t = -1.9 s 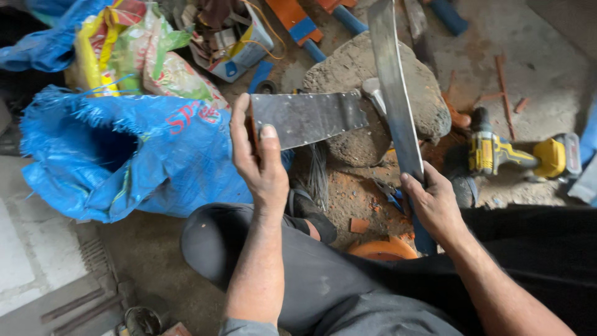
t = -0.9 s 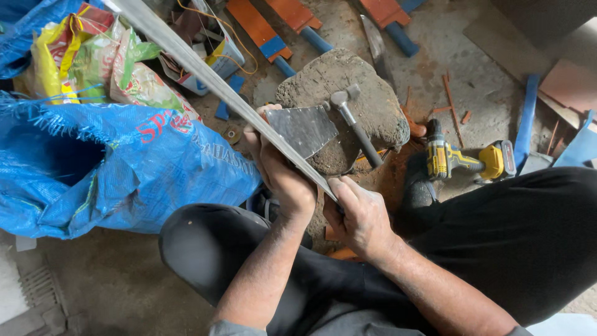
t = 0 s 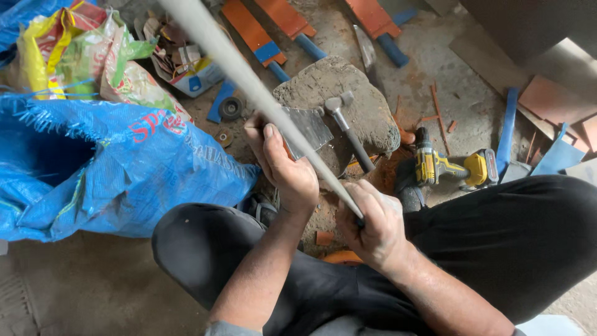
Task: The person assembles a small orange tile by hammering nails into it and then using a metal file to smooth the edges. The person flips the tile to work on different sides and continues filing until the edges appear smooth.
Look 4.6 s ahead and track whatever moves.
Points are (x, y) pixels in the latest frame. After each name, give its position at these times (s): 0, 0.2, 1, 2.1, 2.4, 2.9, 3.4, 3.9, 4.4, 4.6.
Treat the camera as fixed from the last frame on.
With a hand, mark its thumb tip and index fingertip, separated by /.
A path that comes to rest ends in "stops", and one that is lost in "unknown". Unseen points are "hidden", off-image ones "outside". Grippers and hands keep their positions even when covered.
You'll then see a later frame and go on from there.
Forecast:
orange and black sheath with blue band: (311, 129) (304, 130) (305, 125) (305, 119) (308, 123) (299, 116) (285, 123) (263, 123) (264, 124) (267, 129)
machete with blue handle: (266, 105) (245, 102) (295, 105) (258, 111) (286, 100) (314, 94) (398, 121) (425, 52) (431, 58) (421, 65)
left hand: (268, 134)/(263, 113) (265, 130)/(276, 114) (277, 129)/(282, 113) (275, 124)/(282, 107) (276, 125)/(280, 107) (270, 120)/(278, 103) (295, 126)/(247, 101) (251, 122)/(240, 105) (204, 123)/(227, 106) (204, 126)/(227, 109)
right hand: (346, 200)/(345, 188) (331, 201)/(330, 185) (349, 197)/(347, 186) (349, 198)/(347, 182) (343, 199)/(340, 187) (348, 181)/(351, 174) (385, 157)/(391, 146) (429, 88)/(449, 91) (440, 90)/(448, 80) (424, 57)/(425, 59)

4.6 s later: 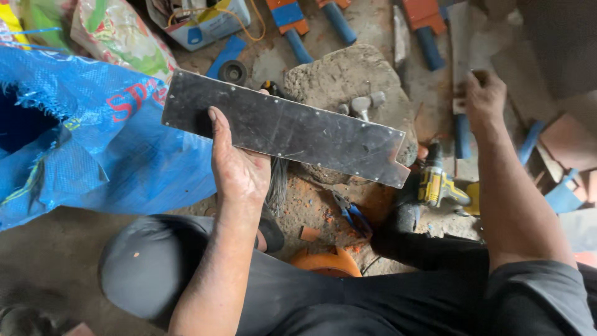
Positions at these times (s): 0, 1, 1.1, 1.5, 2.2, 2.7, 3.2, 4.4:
orange and black sheath with blue band: (285, 129) (248, 134) (250, 135) (266, 133) (287, 120) (285, 121) (274, 145) (344, 178)
machete with blue handle: (460, 79) (470, 92) stops
left hand: (210, 112)/(240, 91) (217, 142)/(229, 100) (225, 149)/(236, 105) (246, 142)/(254, 103) (262, 147)/(264, 112) (263, 153)/(264, 114) (283, 203)/(317, 146) (345, 206)/(356, 190)
right hand: (466, 72)/(465, 73) (325, 234)/(322, 185) (321, 239)/(320, 188) (321, 232)/(321, 193) (334, 224)/(328, 202) (335, 226)/(330, 204) (335, 237)/(323, 208) (384, 182)/(390, 178)

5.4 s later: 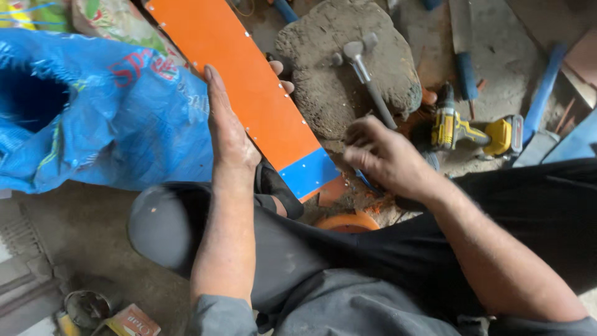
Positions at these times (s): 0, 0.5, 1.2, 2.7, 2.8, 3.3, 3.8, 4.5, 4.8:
orange and black sheath with blue band: (244, 89) (241, 103) (241, 44) (208, 21) (202, 35) (203, 40) (205, 45) (197, 49) (222, 55)
machete with blue handle: (462, 33) (462, 33) (445, 5) (453, 141) (458, 153) (429, 187) (416, 194) (416, 184) (388, 175)
left hand: (204, 74)/(252, 60) (184, 75)/(240, 56) (230, 72)/(273, 62) (186, 26)/outside (183, 29)/outside (169, 36)/outside (175, 46)/(227, 5) (162, 50)/(217, 8) (200, 53)/(260, 17)
right hand: (347, 156)/(349, 137) (326, 198)/(319, 151) (438, 61)/(450, 55) (510, 255)/(528, 230) (517, 255)/(535, 239) (507, 259)/(524, 241) (505, 279)/(516, 248) (490, 277)/(509, 254) (440, 260)/(460, 238)

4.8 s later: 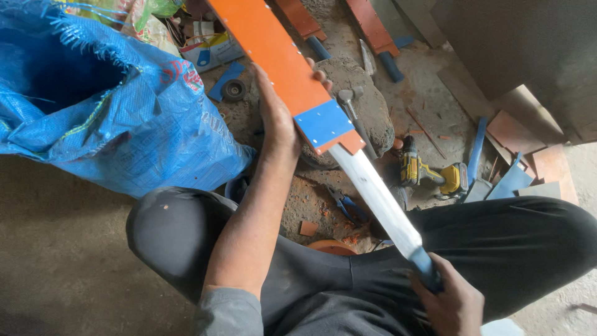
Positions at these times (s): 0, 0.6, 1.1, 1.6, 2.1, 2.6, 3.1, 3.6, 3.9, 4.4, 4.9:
orange and black sheath with blue band: (285, 67) (277, 88) (298, 130) (322, 130) (320, 6) outside (341, 26) stops
machete with blue handle: (375, 191) (352, 196) (355, 221) (374, 202) (363, 64) (300, 49) (304, 64) stops
orange sheath with reddish band: (371, 25) (371, 25) (371, 25) (371, 25) (371, 25) (371, 25) (345, 22) outside outside (366, 4) (499, 5)
machete with blue handle: (390, 66) (390, 66) (390, 66) (390, 66) (390, 66) (390, 66) (365, 69) (374, 55) (375, 66) (387, 160) (415, 178)
left hand: (251, 70)/(296, 58) (214, 56)/(261, 48) (226, 80)/(251, 77) (258, 93)/(264, 89) (301, 125)/(280, 116) (293, 137)/(274, 128) (290, 137)/(271, 127) (289, 137)/(270, 128) (288, 120)/(267, 112) (269, 59)/(323, 35) (266, 68)/(327, 43)
right hand: (412, 277)/(427, 254) (383, 264)/(389, 237) (375, 274)/(388, 245) (376, 227)/(389, 202) (369, 91)/(387, 81) (307, 72)/(310, 62) (367, 93)/(385, 79) (372, 85)/(381, 80) (372, 103)/(378, 94) (363, 182)/(376, 158) (357, 193)/(370, 175)

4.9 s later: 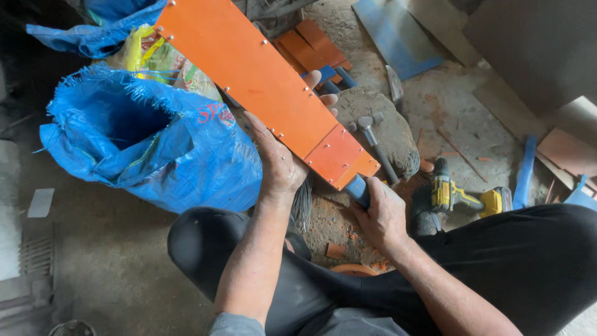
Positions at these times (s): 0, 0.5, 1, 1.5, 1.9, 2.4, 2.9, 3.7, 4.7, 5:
orange sheath with reddish band: (263, 86) (269, 101) (255, 116) (267, 132) (285, 140) (263, 112) (272, 110) (278, 86) (260, 106) (268, 93)
machete with blue handle: (356, 189) (361, 195) (341, 200) (340, 209) (347, 220) (360, 224) (470, 149) (437, 112) (437, 125) (437, 125)
hammer with black grip: (375, 147) (375, 147) (375, 147) (375, 147) (375, 147) (375, 147) (375, 147) (375, 147) (336, 209) (339, 210)
left hand: (240, 103)/(298, 76) (235, 117)/(296, 89) (225, 122)/(273, 99) (242, 121)/(279, 112) (252, 77)/(270, 80) (219, 66)/(231, 69) (219, 61)/(227, 63) (259, 90)/(255, 80) (246, 108)/(243, 113) (259, 100)/(257, 101)
right hand: (351, 202)/(363, 185) (348, 204)/(366, 192) (338, 210)/(347, 191) (342, 230)/(353, 216) (346, 240)/(355, 221) (420, 316)/(423, 285) (514, 241)/(522, 229) (425, 147)/(442, 139) (350, 227)/(353, 219) (354, 230)/(354, 220)

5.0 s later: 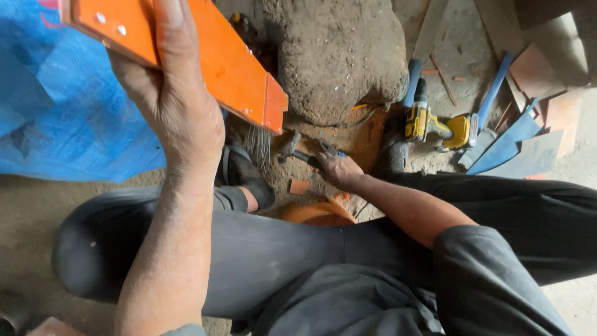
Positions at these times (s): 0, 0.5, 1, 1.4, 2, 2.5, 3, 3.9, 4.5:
orange sheath with reddish band: (207, 58) (240, 29) (276, 27) (273, 12) (319, 99) (329, 128) (322, 128) (332, 124) (331, 131)
hammer with black grip: (306, 158) (337, 176) stops
curved knife with reddish handle: outside outside (415, 9) (432, 7) outside (546, 162) (417, 130) (319, 132) (352, 106)
left hand: (173, 22)/(168, 19) (211, 7)/outside outside outside (235, 21)/(260, 30) (252, 101)/(280, 82) (251, 144)/(240, 83) (286, 169)/(253, 113) (292, 179)/(264, 130)
right hand: (321, 175)/(320, 162) (358, 85)/(357, 87) (392, 59)/(397, 54) (402, 57)/(408, 58) (518, 42)/(503, 46) (375, 177)/(363, 178) (341, 192)/(344, 182) (318, 205)/(320, 186) (321, 184)/(324, 174)

